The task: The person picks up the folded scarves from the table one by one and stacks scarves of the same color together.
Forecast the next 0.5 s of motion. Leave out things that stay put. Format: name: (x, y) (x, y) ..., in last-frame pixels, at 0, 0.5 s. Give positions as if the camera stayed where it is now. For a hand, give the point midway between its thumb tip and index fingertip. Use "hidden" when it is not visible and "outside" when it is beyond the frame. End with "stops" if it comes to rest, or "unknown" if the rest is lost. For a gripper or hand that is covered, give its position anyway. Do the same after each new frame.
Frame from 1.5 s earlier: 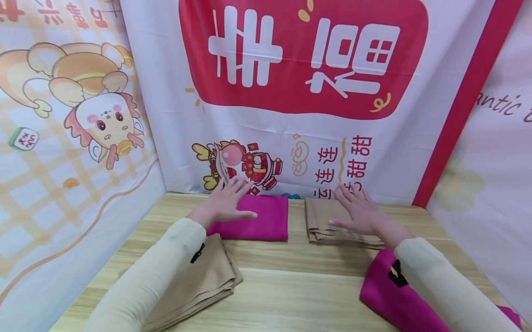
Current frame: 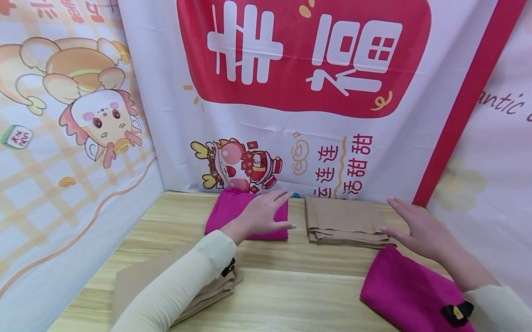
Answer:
left hand: (290, 209) (316, 221)
right hand: (380, 215) (416, 225)

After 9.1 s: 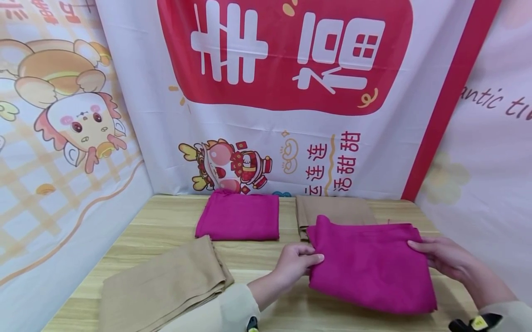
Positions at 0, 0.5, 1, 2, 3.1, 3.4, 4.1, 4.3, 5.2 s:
folded magenta scarf: (372, 265) (362, 267) (357, 272) (353, 277) (353, 280) stops
left hand: (318, 255) (309, 262) (305, 267) (304, 273) (301, 277) (301, 277) (299, 278) (299, 276) (295, 268)
right hand: (402, 241) (393, 243) (384, 247) (378, 253) (379, 260) (379, 260) (382, 259) (385, 256) (386, 255)

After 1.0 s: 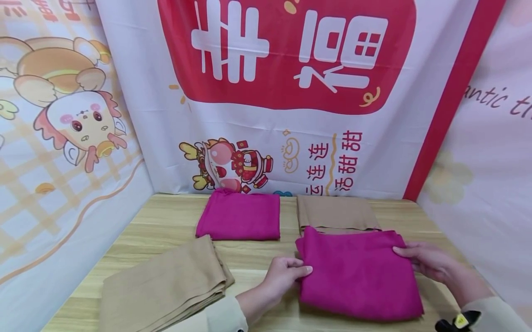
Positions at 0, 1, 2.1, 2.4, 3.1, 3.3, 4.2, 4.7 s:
left hand: (306, 267) (305, 274) (302, 277) (302, 278) (300, 278) (300, 277) (296, 269) (290, 259)
right hand: (386, 248) (379, 253) (381, 260) (381, 260) (383, 259) (386, 257) (388, 255) (391, 247)

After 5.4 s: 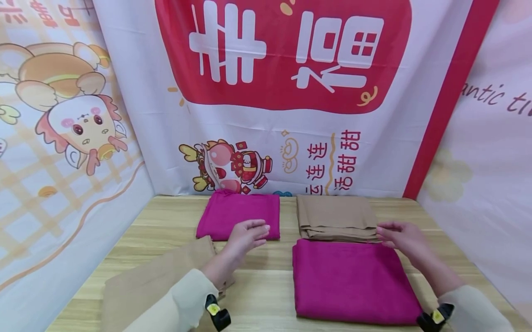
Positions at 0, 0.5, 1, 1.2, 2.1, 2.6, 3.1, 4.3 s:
left hand: (263, 223) (236, 205) (217, 197) (215, 197) (211, 210) stops
right hand: (372, 228) (337, 219) (308, 215) (298, 216) (272, 219) (270, 220) (272, 221) (270, 216)

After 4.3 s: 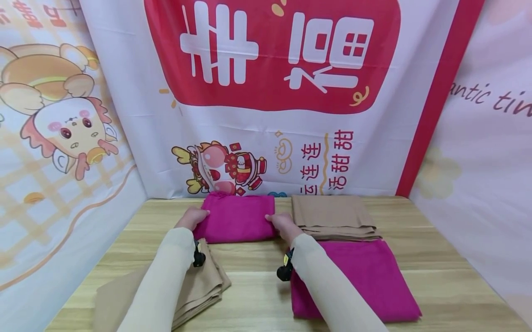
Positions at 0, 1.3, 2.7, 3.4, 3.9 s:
folded magenta scarf: (236, 218) (236, 217) (242, 214) (249, 212) (257, 211)
left hand: (202, 212) (205, 212) (216, 200) (221, 196) (228, 196)
right hand: (266, 217) (265, 214) (264, 202) (271, 198) (282, 196)

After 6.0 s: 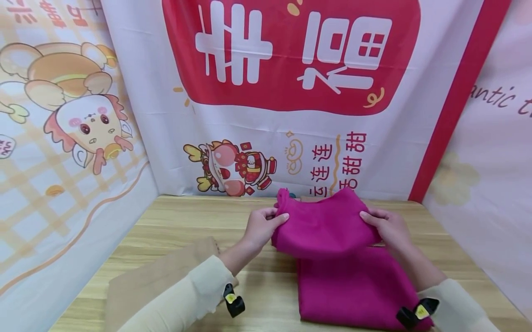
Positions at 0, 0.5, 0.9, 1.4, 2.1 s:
folded magenta scarf: (324, 226) (339, 233) (349, 238) (358, 244) (364, 257)
left hand: (283, 211) (295, 219) (304, 225) (311, 230) (315, 242)
right hand: (354, 210) (368, 218) (383, 225) (397, 234) (402, 246)

